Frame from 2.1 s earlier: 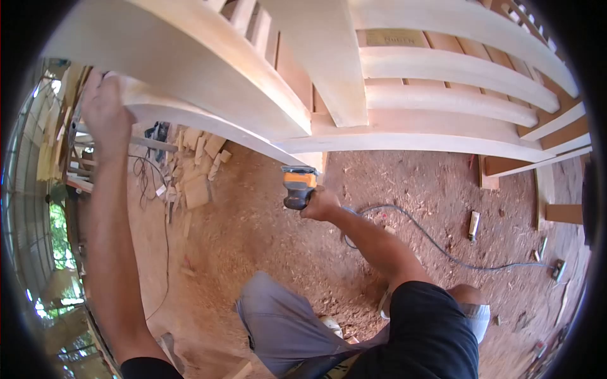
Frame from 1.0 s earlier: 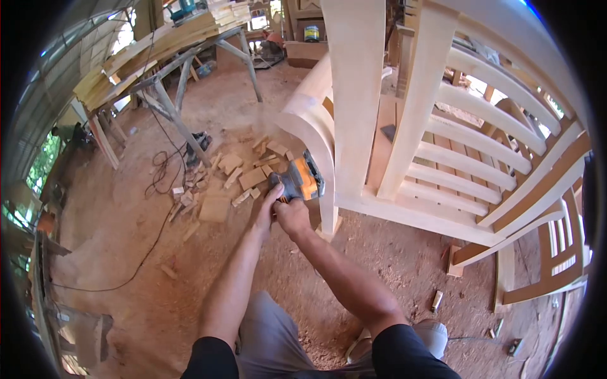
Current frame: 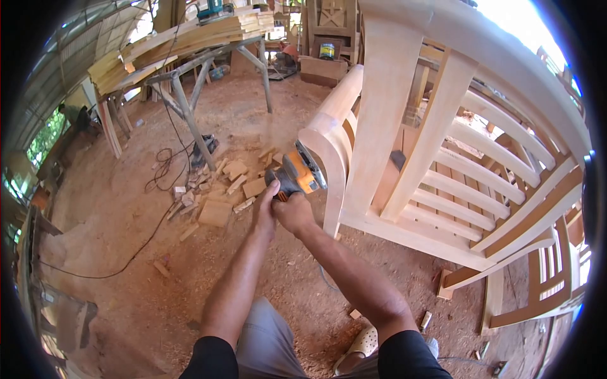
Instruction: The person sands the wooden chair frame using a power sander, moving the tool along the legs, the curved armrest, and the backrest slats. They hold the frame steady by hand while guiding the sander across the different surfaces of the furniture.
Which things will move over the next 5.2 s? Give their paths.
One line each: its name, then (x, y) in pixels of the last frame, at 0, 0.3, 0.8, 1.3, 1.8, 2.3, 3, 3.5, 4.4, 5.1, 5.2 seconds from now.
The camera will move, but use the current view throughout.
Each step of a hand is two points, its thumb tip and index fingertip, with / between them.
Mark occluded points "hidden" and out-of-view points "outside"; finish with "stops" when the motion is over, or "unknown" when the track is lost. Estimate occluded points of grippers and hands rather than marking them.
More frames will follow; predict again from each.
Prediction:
orange and gray power sander: (298, 172) (287, 159) (298, 145) (327, 166) (284, 146) (286, 166) (299, 180) (291, 172) (310, 212) (308, 235) (306, 237)
left hand: (272, 182)/(284, 181) (266, 167)/(267, 169) (309, 159)/(274, 138) (341, 192)/(316, 156) (262, 149)/(258, 146) (262, 166)/(271, 164) (282, 183)/(280, 172) (273, 178)/(274, 170) (303, 215)/(292, 201) (298, 235)/(297, 229) (297, 237)/(297, 234)
right hand: (273, 201)/(286, 204) (262, 189)/(269, 194) (280, 172)/(274, 175) (317, 187)/(301, 181) (254, 178)/(259, 179) (265, 196)/(277, 194) (274, 205)/(281, 203) (276, 203)/(280, 192) (289, 230)/(293, 225) (292, 251)/(296, 245) (291, 253)/(295, 248)

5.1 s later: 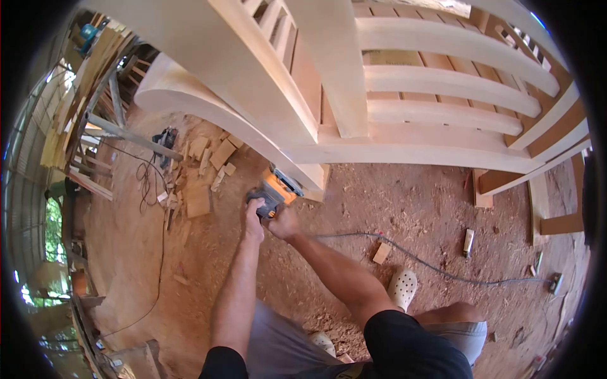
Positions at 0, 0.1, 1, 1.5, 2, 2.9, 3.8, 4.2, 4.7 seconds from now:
orange and gray power sander: (275, 191) (277, 193) (288, 200) (290, 201) (290, 200) (286, 211) (320, 213) (338, 204) (333, 196)
left hand: (258, 200)/(259, 191) (261, 201)/(264, 194) (275, 201)/(280, 198) (278, 201)/(282, 200) (277, 199)/(282, 200) (282, 215)/(271, 218) (289, 253)/(281, 244) (302, 274)/(296, 265) (296, 277)/(289, 267)
right hand: (263, 220)/(269, 208) (266, 220)/(272, 211) (282, 221)/(289, 220) (288, 222)/(292, 220) (290, 219)/(294, 218) (288, 246)/(295, 219) (324, 221)/(338, 215) (345, 219)/(340, 207) (339, 208)/(337, 198)

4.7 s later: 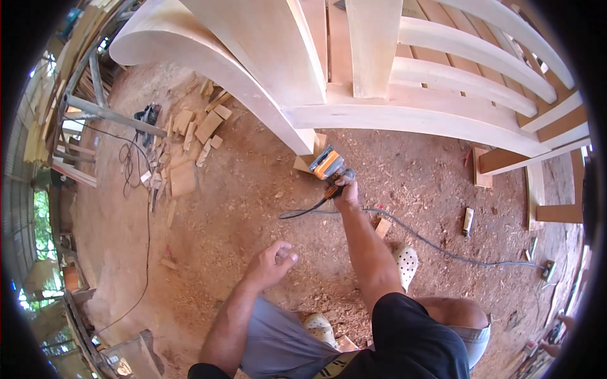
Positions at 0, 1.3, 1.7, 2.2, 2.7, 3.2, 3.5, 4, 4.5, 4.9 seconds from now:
orange and gray power sander: (331, 168) (320, 156) (318, 152) (322, 155) (310, 170) (303, 164) (301, 159) (278, 146) (240, 119) (170, 95)
left hand: (296, 258)/(288, 247) (297, 254)/(289, 244) (297, 252)/(289, 243) (297, 254)/(289, 245) (294, 232)/(283, 214) (304, 221)/(290, 198) (304, 220)/(293, 197) (277, 218)/(268, 189) (238, 214)/(226, 177) (171, 212)/(156, 169)
right hand: (338, 181)/(335, 170) (328, 170)/(335, 161) (325, 164)/(331, 156) (328, 168)/(334, 160) (314, 186)/(332, 177) (307, 182)/(324, 172) (305, 179)/(323, 166) (279, 168)/(310, 157) (237, 143)/(286, 134) (157, 116)/(254, 102)

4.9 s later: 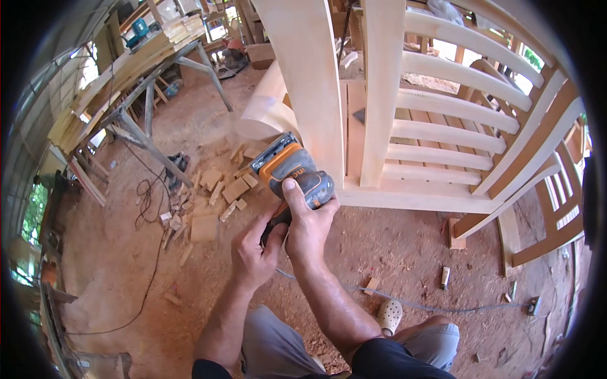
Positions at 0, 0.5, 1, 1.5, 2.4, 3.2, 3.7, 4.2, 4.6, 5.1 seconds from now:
orange and gray power sander: (292, 171) (257, 144) (248, 203) (342, 211) (357, 190) (359, 103) (357, 12) (354, 2) (361, 124) (354, 190)
left hand: (281, 224)/(278, 202) (236, 198)/(234, 176) (266, 260)/(252, 241) (326, 276)/(323, 249) (343, 240)/(348, 221) (331, 195)/(337, 158) (326, 130)/(336, 67) (330, 127)/(338, 61) (339, 203)/(345, 170) (344, 239)/(350, 219)
right hand: (293, 180)/(319, 184) (233, 156)/(290, 133) (246, 232)/(276, 189) (353, 232)/(364, 220) (374, 201)/(374, 200) (389, 114)/(386, 120) (411, 12)/(390, 40) (415, 2)/(386, 32) (395, 130)/(385, 135) (371, 200)/(371, 198)

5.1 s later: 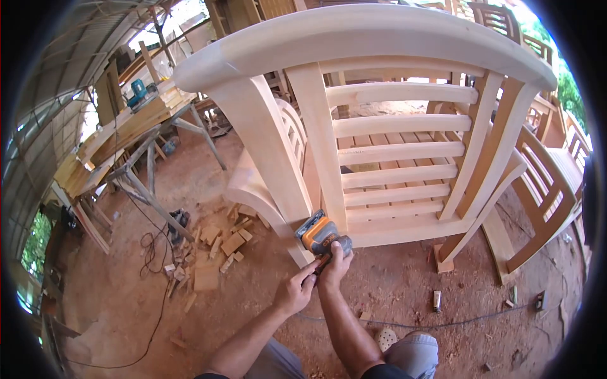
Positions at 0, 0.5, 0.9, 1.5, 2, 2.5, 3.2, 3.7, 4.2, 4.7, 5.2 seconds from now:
orange and gray power sander: (322, 236) (321, 225) (320, 182) (298, 122) (296, 118) (361, 107) (476, 108) (512, 114) (524, 118) (523, 186) (523, 175)
left hand: (315, 275)/(318, 259) (308, 277)/(312, 258) (272, 241)/(293, 222) (244, 171)/(253, 148) (247, 165)/(253, 144) (300, 153)/(312, 130) (425, 139)/(438, 121) (474, 137)/(483, 125) (491, 138)/(501, 126) (490, 228)/(500, 210) (476, 245)/(481, 226)
right hand: (336, 242)/(340, 241) (342, 244)/(342, 223) (343, 211)/(316, 177) (312, 163)/(298, 120) (311, 152)/(297, 114) (380, 139)/(358, 102) (493, 138)/(471, 101) (524, 141)/(509, 109) (534, 141)/(519, 110) (531, 213)/(524, 196) (519, 193)/(538, 188)

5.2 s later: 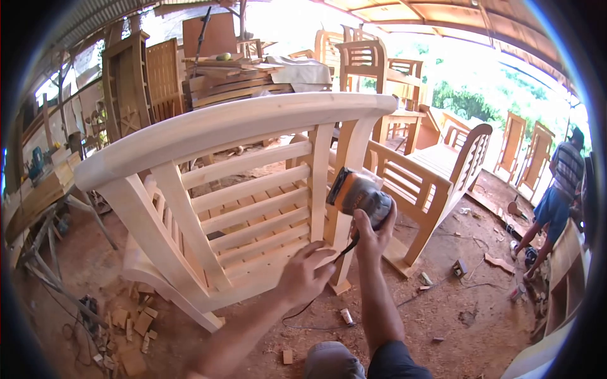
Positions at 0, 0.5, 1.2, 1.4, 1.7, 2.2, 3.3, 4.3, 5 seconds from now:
orange and gray power sander: (359, 196) (368, 158) (360, 149) (360, 148) (360, 160) (356, 171) (342, 235) (341, 248) (329, 265)
left hand: (331, 264)/(331, 249) (239, 215)/(238, 189) (229, 196)/(221, 159) (229, 195)/(220, 159) (230, 194)/(220, 159) (232, 193)/(222, 159) (232, 190)/(226, 159) stops
right hand: (359, 212)/(383, 198) (348, 173)/(388, 159) (341, 160)/(382, 145) (342, 158)/(383, 144) (344, 172)/(381, 156) (342, 183)/(378, 167) (330, 249)/(355, 235) (330, 261)/(353, 248) (333, 273)/(344, 253)

